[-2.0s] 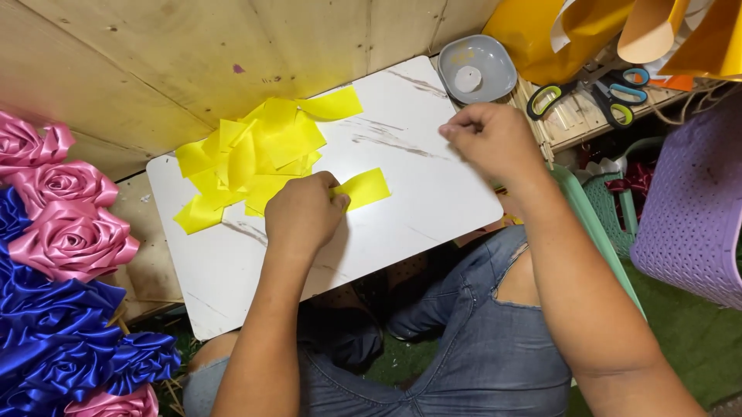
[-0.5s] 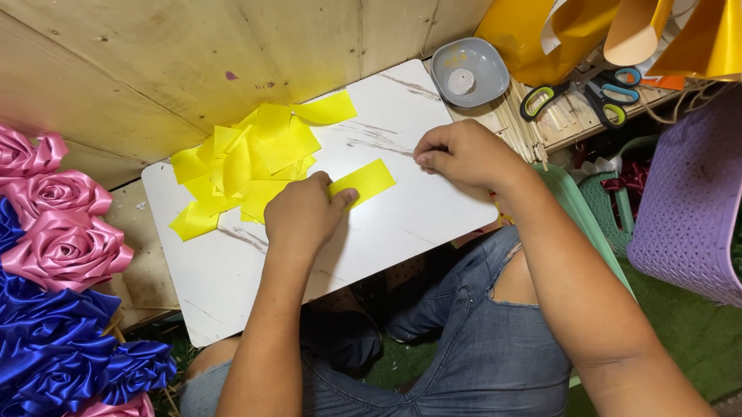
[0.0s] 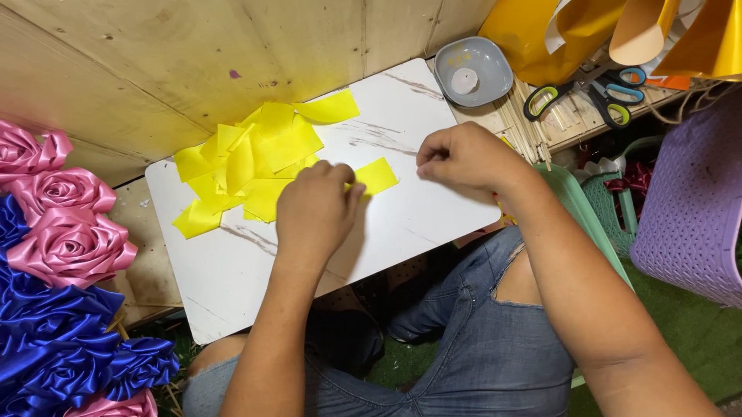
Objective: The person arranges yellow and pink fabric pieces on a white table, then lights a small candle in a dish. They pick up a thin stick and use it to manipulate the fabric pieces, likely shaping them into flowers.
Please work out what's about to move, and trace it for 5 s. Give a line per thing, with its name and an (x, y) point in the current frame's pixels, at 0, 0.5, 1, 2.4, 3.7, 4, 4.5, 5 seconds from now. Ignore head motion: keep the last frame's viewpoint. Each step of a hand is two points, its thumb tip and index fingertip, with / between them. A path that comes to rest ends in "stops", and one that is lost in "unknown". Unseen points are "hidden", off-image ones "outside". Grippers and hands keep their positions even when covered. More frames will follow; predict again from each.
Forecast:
left hand: (359, 189)/(348, 186) (366, 206)/(367, 193) (364, 207)/(363, 191) (363, 206)/(361, 187) (357, 189)/(357, 183) (367, 192)/(352, 192) (370, 195)/(355, 194) (371, 203)/(355, 198)
right hand: (424, 173)/(420, 168) (401, 183)/(403, 180) (402, 185)/(402, 180) (407, 185)/(404, 179) (439, 148)/(439, 140) (486, 106)/(487, 104) (539, 89)/(541, 90) (515, 91)/(516, 89)

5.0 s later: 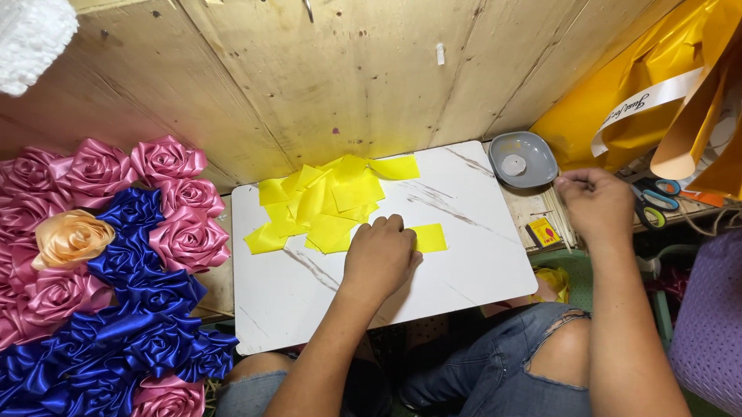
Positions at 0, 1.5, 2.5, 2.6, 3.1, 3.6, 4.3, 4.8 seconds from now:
small white candle: (514, 164) (513, 164) (515, 163) (513, 163) (528, 156) (522, 154) (534, 157) (532, 156)
left hand: (417, 254)/(404, 248) (412, 251)/(407, 236) (416, 244)/(410, 233) (432, 233)/(426, 223) (426, 249)/(422, 240) (434, 257)/(429, 246) stops
right hand: (560, 181)/(561, 180) (513, 175)/(523, 158) (512, 173)/(522, 159) (510, 174)/(520, 158) (520, 169)/(531, 145) (515, 168)/(521, 139) (528, 170)/(529, 144) (521, 168)/(531, 139)

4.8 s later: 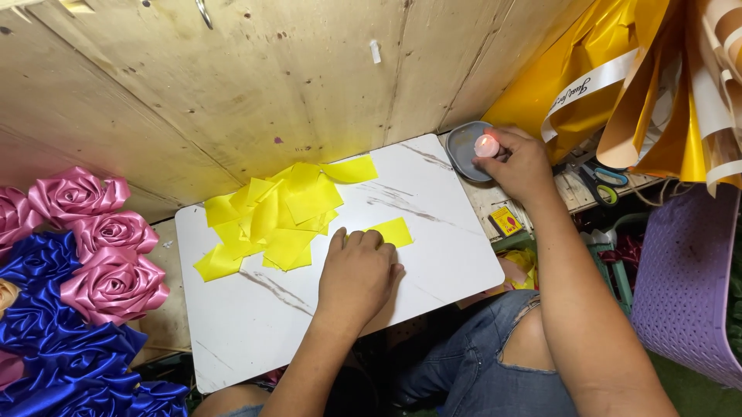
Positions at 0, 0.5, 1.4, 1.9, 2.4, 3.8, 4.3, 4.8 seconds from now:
small white candle: (487, 146) (483, 146) (482, 146) (483, 147) (483, 146) (470, 144) (465, 155) (464, 158)
right hand: (478, 158)/(485, 129) (475, 161)/(495, 137) (479, 160)/(492, 132) (482, 161)/(491, 134) (480, 162)/(491, 132) (472, 157)/(480, 136) (466, 168)/(478, 153) (480, 166)/(478, 158)

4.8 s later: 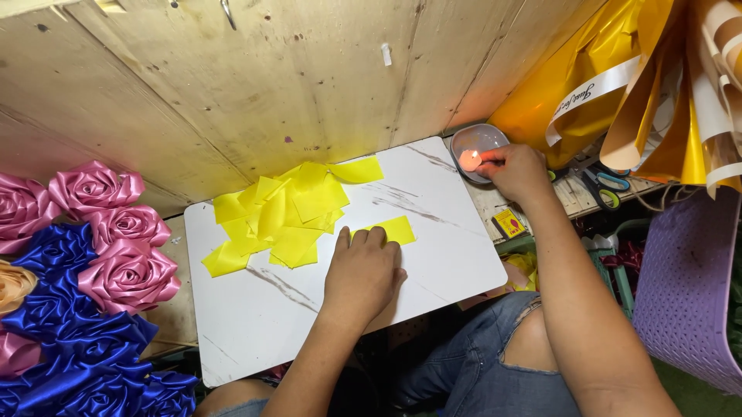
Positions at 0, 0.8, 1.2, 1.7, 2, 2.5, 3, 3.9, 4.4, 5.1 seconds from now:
thin translucent glue stick: hidden hidden hidden hidden hidden hidden hidden hidden (588, 234) (499, 280)
left hand: (395, 272)/(392, 251) (395, 271)/(392, 251) (394, 272)/(392, 252) (383, 249)/(385, 244) (373, 218)/(379, 238) (348, 215)/(360, 209) (403, 231)/(405, 197) (437, 273)/(414, 274) (432, 275)/(410, 276) (441, 276)/(447, 261)
right hand: (484, 170)/(482, 161) (481, 171)/(477, 160) (493, 165)/(489, 154) (460, 205)/(451, 201) (392, 225)/(382, 223) (389, 224)/(377, 219) (408, 218)/(399, 224) (569, 201)/(571, 208) (595, 244)/(590, 244) (560, 296)/(542, 285)

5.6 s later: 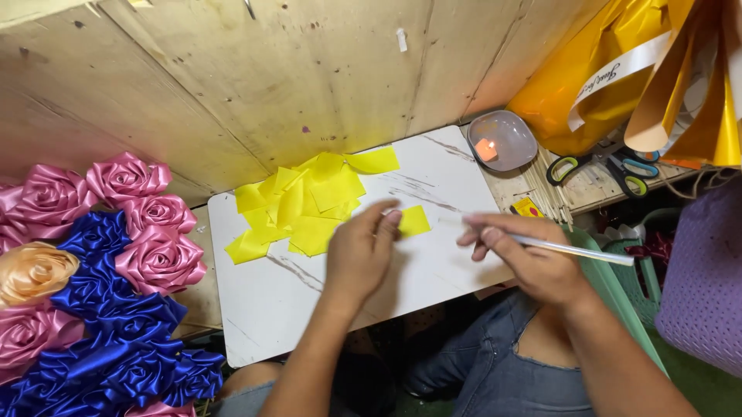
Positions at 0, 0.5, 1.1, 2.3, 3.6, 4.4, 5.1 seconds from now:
yellow ribbon strip: (406, 222) (413, 225) (415, 249) (409, 236) (428, 236) (402, 216) (411, 216)
thin translucent glue stick: (551, 246) (502, 234) (470, 232) (471, 224) (506, 224) (452, 234) (574, 181)
left hand: (393, 213)/(399, 206) (407, 223)/(405, 222) (409, 246)/(410, 240) (399, 225)/(398, 226) (406, 245)/(409, 201) (414, 245)/(420, 216) (417, 245)/(422, 237)
right hand: (487, 233)/(467, 221) (469, 209)/(453, 204) (442, 233)/(445, 218) (444, 219)/(447, 213) (461, 229)/(475, 199) (430, 236)/(429, 225) (540, 156)/(528, 154)

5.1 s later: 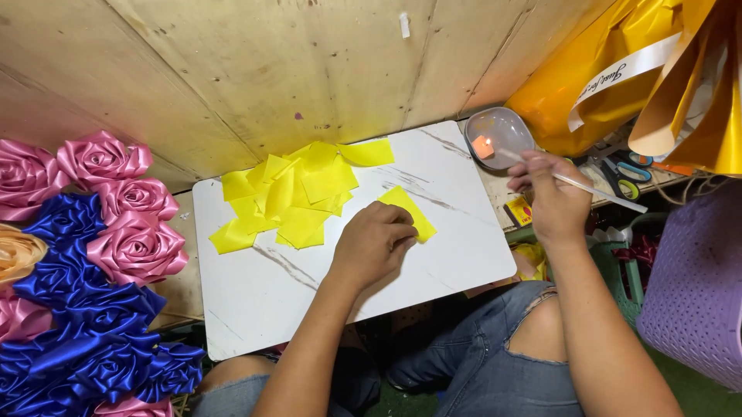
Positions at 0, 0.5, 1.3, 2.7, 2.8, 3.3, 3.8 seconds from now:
thin translucent glue stick: (572, 182) (551, 156) (538, 157) (542, 194) (523, 216) (489, 234) (481, 240)
right hand: (539, 155)/(526, 152) (512, 148)/(514, 137) (510, 149)/(513, 135) (470, 202)/(478, 183) (456, 220)/(457, 209) (438, 245)/(437, 240) (432, 249)/(431, 246)

